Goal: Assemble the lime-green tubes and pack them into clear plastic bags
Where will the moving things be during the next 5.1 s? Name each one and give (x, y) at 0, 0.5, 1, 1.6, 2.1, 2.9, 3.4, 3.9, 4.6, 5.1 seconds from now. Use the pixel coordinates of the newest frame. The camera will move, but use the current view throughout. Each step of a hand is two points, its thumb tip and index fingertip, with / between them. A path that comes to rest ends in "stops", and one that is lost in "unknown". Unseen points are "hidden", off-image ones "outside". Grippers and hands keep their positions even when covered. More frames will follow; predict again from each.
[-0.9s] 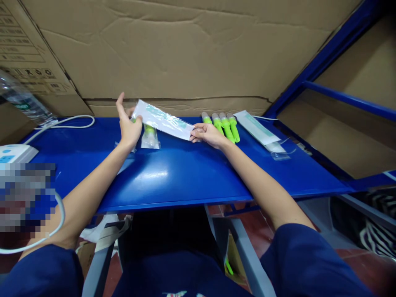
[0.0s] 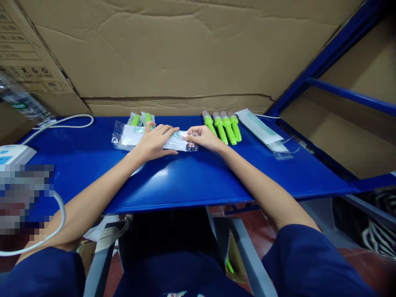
lime-green tube with clear cap: (209, 123) (209, 123) (208, 124) (194, 138) (188, 141) (187, 132) (179, 135) (173, 137) (172, 145) (178, 134)
left hand: (176, 149)/(178, 129) (172, 143)/(175, 129) (165, 140)/(168, 133) (162, 136)/(163, 131) (161, 136)/(161, 131) (169, 137)/(169, 136) (169, 146)/(172, 134) (163, 137)/(170, 131) (174, 147)/(177, 137) (171, 143)/(168, 128)
right hand: (179, 141)/(185, 138) (183, 139)/(189, 137) (204, 126)/(202, 120) (208, 133)/(197, 125) (204, 134)/(193, 130) (201, 132)/(196, 127) (197, 136)/(191, 129) (191, 139)/(185, 133) (186, 148)/(187, 140) (194, 136)/(191, 131)

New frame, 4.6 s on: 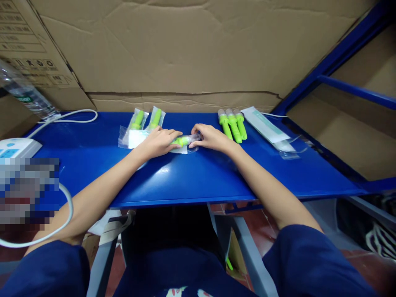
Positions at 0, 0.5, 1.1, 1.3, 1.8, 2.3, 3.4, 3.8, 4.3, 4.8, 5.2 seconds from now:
clear plastic bag with paper insert: (160, 140) (157, 138) (155, 138) (157, 138) (157, 140) (159, 139) (174, 143) (176, 147) (181, 149) (182, 162) (178, 163)
lime-green tube with clear cap: (179, 141) (183, 130) (175, 134) (172, 137) (160, 138) (159, 137) (176, 142) (175, 147) (182, 150) (182, 162) (178, 163)
left hand: (179, 144)/(181, 133) (175, 139)/(173, 125) (170, 137)/(175, 126) (172, 140)/(179, 129) (176, 143)/(181, 133) (175, 141)/(182, 134) (182, 146)/(185, 134) (179, 140)/(184, 135) (182, 143)/(179, 132) (183, 140)/(178, 126) (181, 135)/(173, 122)
right hand: (190, 145)/(192, 137) (199, 133)/(196, 128) (189, 140)/(191, 134) (188, 142)/(189, 135) (179, 145)/(187, 135) (188, 143)/(188, 141) (196, 135)/(193, 126) (198, 123)/(200, 126) (188, 128)/(191, 130) (184, 135)/(181, 135) (178, 136)/(180, 132)

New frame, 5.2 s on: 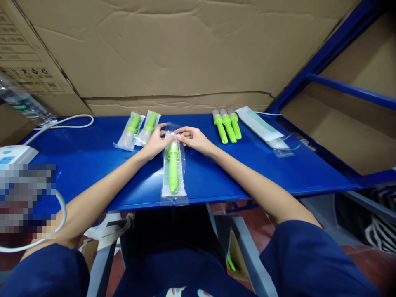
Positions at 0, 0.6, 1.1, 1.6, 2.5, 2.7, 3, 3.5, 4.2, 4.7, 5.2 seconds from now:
clear plastic bag with paper insert: (174, 165) (174, 166) (175, 168) (176, 167) (175, 167) (177, 167) (176, 167) (176, 167) (176, 166) (180, 150) (184, 152)
lime-green tube with clear cap: (174, 165) (174, 166) (175, 166) (176, 165) (175, 164) (176, 164) (176, 165) (176, 165) (176, 163) (179, 150) (184, 152)
left hand: (176, 137)/(168, 125) (173, 133)/(173, 131) (171, 128)/(177, 132) (175, 133)/(173, 127) (176, 129)/(178, 135) (174, 130)/(179, 133) (175, 130)/(179, 134) (178, 130)/(175, 137) (172, 129)/(172, 135) (190, 160)/(193, 147) (189, 165)/(191, 162)
right hand: (173, 138)/(175, 134) (174, 136)/(175, 133) (178, 137)/(178, 133) (178, 125)/(180, 136) (173, 132)/(181, 137) (173, 130)/(180, 138) (173, 132)/(177, 137) (172, 133)/(182, 139) (173, 129)/(181, 139) (190, 124)/(190, 131) (194, 133)/(183, 127)

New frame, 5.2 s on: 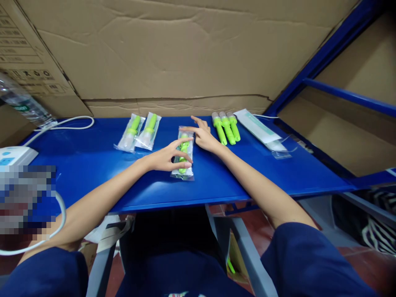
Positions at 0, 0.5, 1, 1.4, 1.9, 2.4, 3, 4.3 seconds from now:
clear plastic bag with paper insert: (184, 153) (188, 139) (179, 141) (175, 139) (169, 134) (173, 135) (166, 130) (166, 130)
lime-green tube with clear cap: (184, 153) (187, 138) (178, 140) (174, 138) (168, 132) (172, 133) (166, 129) (166, 129)
clear plastic bag with paper insert: (257, 128) (257, 128) (257, 128) (257, 128) (257, 128) (257, 128) (257, 128) (247, 114)
left hand: (190, 166)/(191, 164) (176, 143)/(174, 142) (175, 137)/(178, 128) (176, 142)/(177, 136) (170, 138)/(170, 133) (179, 144)/(174, 134) (173, 144)/(171, 134) (172, 143)/(171, 135)
right hand: (194, 135)/(182, 128) (211, 136)/(204, 141) (182, 143)/(179, 138) (179, 144)/(174, 135) (185, 139)/(181, 134) (186, 140)/(179, 136) (219, 123)/(219, 119) (241, 121)/(241, 112)

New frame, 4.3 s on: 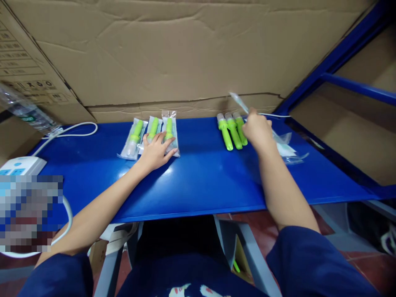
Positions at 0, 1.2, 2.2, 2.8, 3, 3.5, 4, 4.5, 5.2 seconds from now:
clear plastic bag with paper insert: (255, 119) (184, 131) (179, 131) (178, 139) (178, 140) (179, 139) (177, 140) (171, 137) (170, 133)
left hand: (175, 149)/(175, 140) (159, 129)/(154, 140) (158, 129)/(156, 123) (161, 144)/(155, 141) (160, 144)/(156, 140) (160, 142)/(157, 141) (154, 143)/(158, 140) (152, 138)/(154, 137) (153, 134)/(153, 134)
right hand: (248, 125)/(249, 114) (210, 127)/(205, 122) (204, 129)/(194, 127) (209, 131)/(203, 134) (209, 132)/(204, 134) (210, 132)/(206, 134) (210, 132)/(205, 134) (230, 125)/(227, 122) (220, 131)/(211, 122)

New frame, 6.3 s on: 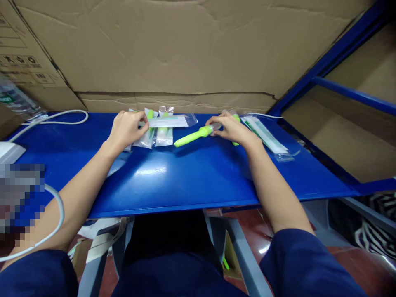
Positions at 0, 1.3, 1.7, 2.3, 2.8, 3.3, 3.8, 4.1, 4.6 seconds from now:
lime-green tube with clear cap: (198, 134) (176, 128) (176, 129) (175, 129) (170, 131) (166, 128) stops
clear plastic bag with paper insert: (164, 121) (163, 125) (164, 126) (168, 129) stops
left hand: (146, 124)/(146, 124) (150, 130)/(158, 121) (154, 128)/(158, 125) (158, 132)/(162, 127) (162, 133)/(166, 130) (150, 129)/(163, 125) (150, 127)/(163, 123) (152, 126)/(161, 123) (157, 123)/(161, 125)
right hand: (208, 133)/(205, 128) (194, 130)/(192, 130) (189, 133)/(188, 129) (186, 131)/(190, 126) (180, 135)/(192, 111) (179, 143)/(180, 121) (181, 137)/(181, 131) (181, 135)/(179, 135) (187, 128)/(185, 132)

